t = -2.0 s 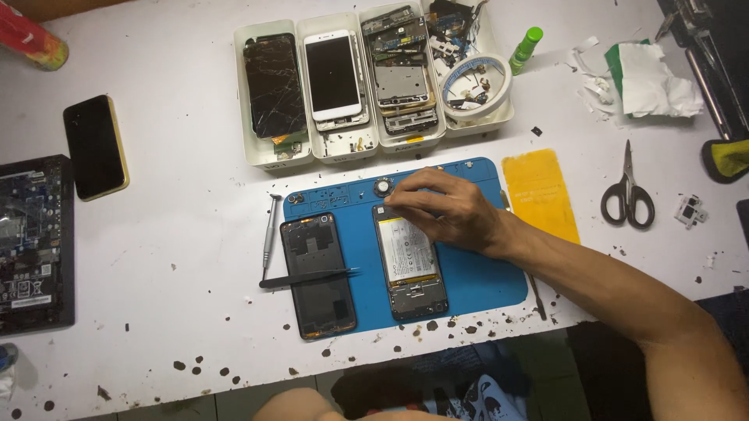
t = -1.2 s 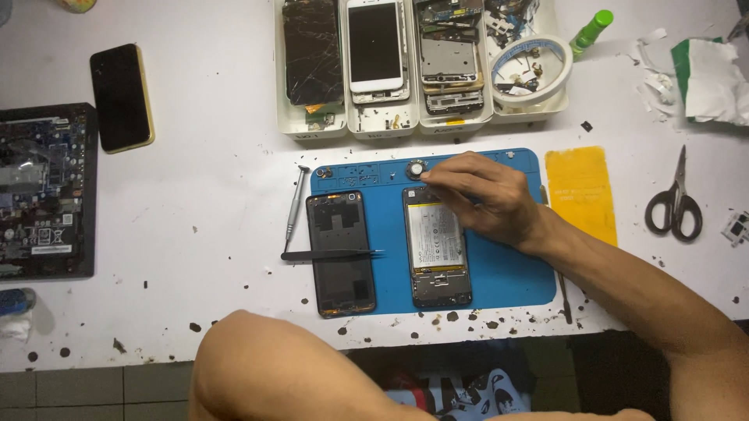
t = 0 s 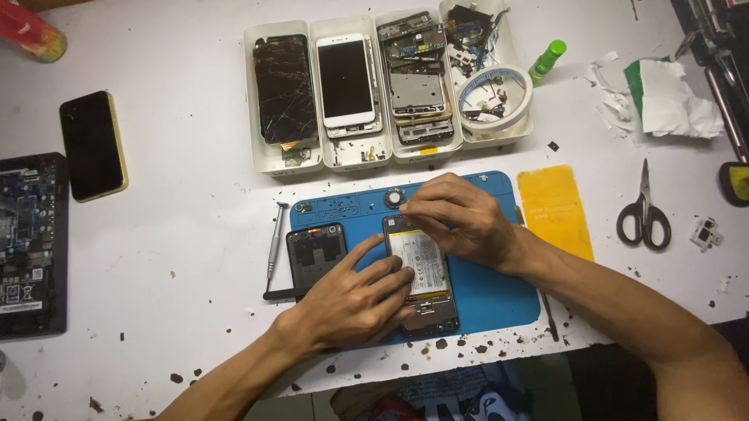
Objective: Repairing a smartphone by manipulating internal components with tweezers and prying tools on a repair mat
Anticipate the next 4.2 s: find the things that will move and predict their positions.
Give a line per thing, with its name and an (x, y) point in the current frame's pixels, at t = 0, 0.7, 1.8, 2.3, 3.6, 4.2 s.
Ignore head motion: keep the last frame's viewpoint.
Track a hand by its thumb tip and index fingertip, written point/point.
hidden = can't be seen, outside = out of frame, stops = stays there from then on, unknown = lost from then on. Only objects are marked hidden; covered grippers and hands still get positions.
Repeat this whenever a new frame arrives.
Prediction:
left hand: (419, 312)/(408, 285) (411, 307)/(406, 289) (398, 281)/(400, 262) stops

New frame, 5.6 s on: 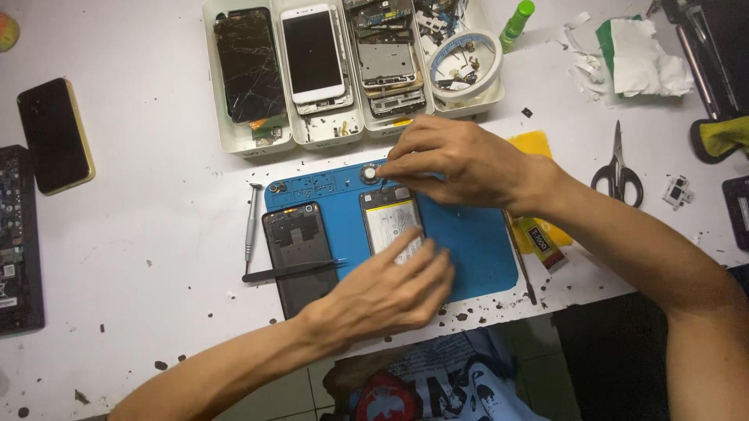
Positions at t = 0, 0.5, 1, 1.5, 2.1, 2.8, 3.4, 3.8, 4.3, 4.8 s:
glue tube with black nozzle: (540, 242) (531, 261) (521, 281) (317, 106) (337, 116) (320, 118) stops
left hand: (439, 284)/(445, 272) (530, 249)/(544, 250) (536, 341)/(553, 308) (291, 125)/(315, 104) (313, 118)/(322, 130) (319, 177)/(339, 168) (345, 236)/(365, 225) (352, 246)/(369, 231) (360, 251)/(369, 231) (357, 251)/(368, 231)
right hand: (399, 173)/(388, 175) (390, 181)/(389, 184) (388, 188)/(371, 174) (394, 186)/(387, 182) (394, 193)/(383, 189) (393, 191)/(384, 185) (390, 188)/(382, 184) (391, 185)/(380, 181) stops

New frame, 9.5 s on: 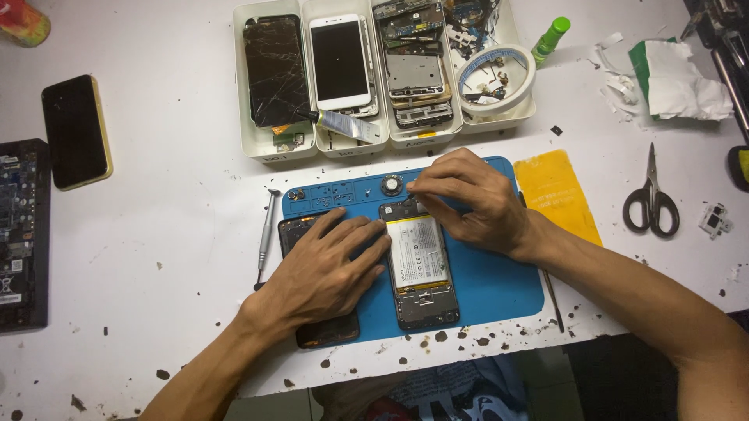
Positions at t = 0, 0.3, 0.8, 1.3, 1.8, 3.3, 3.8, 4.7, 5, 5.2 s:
small black pin tool: (411, 196) (407, 198) (409, 196) (409, 197) (411, 193) (413, 195) (412, 194) (432, 176) (413, 183) (409, 188)
left hand: (383, 268)/(389, 243) (383, 267)/(389, 244) (383, 269)/(389, 244) (383, 269)/(389, 244) (381, 269)/(389, 242) (383, 269)/(389, 244) (381, 269)/(389, 244) (389, 221)/(391, 198) (393, 224)/(392, 200) (392, 227)/(394, 200)
right hand: (419, 195)/(408, 190) (417, 194)/(403, 193) (416, 195)/(407, 188) (413, 198)/(407, 187) (415, 197)/(407, 185) (417, 194)/(409, 186) (417, 194)/(410, 186) (441, 176)/(441, 170) (433, 187)/(425, 182) (424, 186)/(418, 184)

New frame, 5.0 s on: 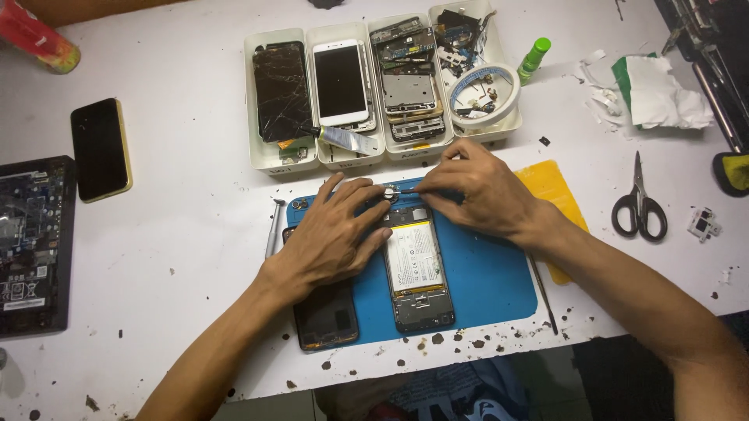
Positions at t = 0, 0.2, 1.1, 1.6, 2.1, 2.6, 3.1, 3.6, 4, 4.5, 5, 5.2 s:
small black pin tool: (408, 192) (405, 196) (406, 198) (407, 195) (426, 191) (444, 192) (410, 197) (409, 199) (407, 199) stops
left hand: (389, 230)/(389, 209) (389, 233)/(391, 208) (386, 229)/(392, 205) (385, 230)/(391, 205) (385, 230)/(390, 207) (385, 231)/(390, 207) (378, 226)/(383, 205) (444, 343)/(444, 308) (437, 324)/(446, 307) stops
right hand: (427, 195)/(420, 191) (419, 195)/(413, 193) (420, 196)/(417, 195) (422, 198)/(417, 196) (434, 192)/(431, 195) (445, 190)/(428, 185) (419, 193)/(408, 185) (414, 200)/(411, 185) (414, 201)/(408, 187) (407, 208)/(396, 191) (402, 205)/(397, 194) (404, 207)/(401, 185)

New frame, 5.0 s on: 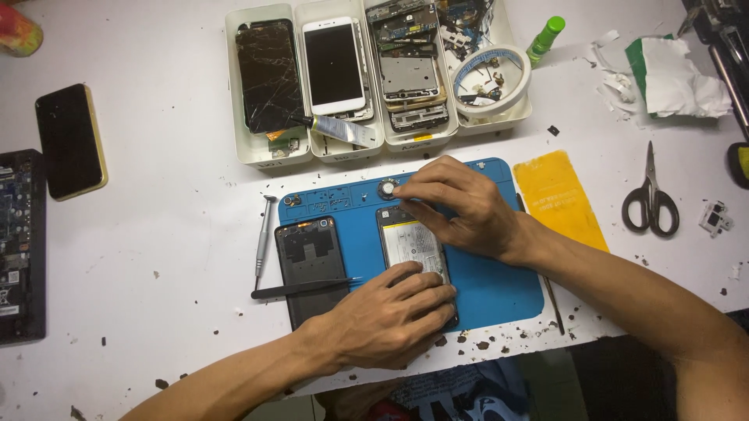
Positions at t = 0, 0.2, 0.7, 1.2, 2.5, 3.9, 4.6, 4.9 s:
black tweezers: (303, 288) (303, 288) (303, 288) (303, 288) (303, 288) (341, 283) (367, 214) (373, 212)
small black pin tool: (399, 198) (403, 195) (403, 199) (402, 199) (404, 200) (427, 184) (424, 189) (421, 190)
left hand: (447, 328)/(451, 309) (447, 330)/(452, 309) (447, 328)/(450, 309) (444, 328)/(450, 309) (445, 329)/(450, 309) (336, 301)/(338, 273) (346, 226)/(361, 219) (356, 220)/(369, 215)
right hand: (403, 204)/(398, 192) (405, 205)/(402, 183) (404, 210)/(404, 192) (405, 207)/(404, 193) (406, 205)/(405, 191) (432, 181)/(433, 148) (431, 178)/(427, 154) (429, 179)/(424, 157)

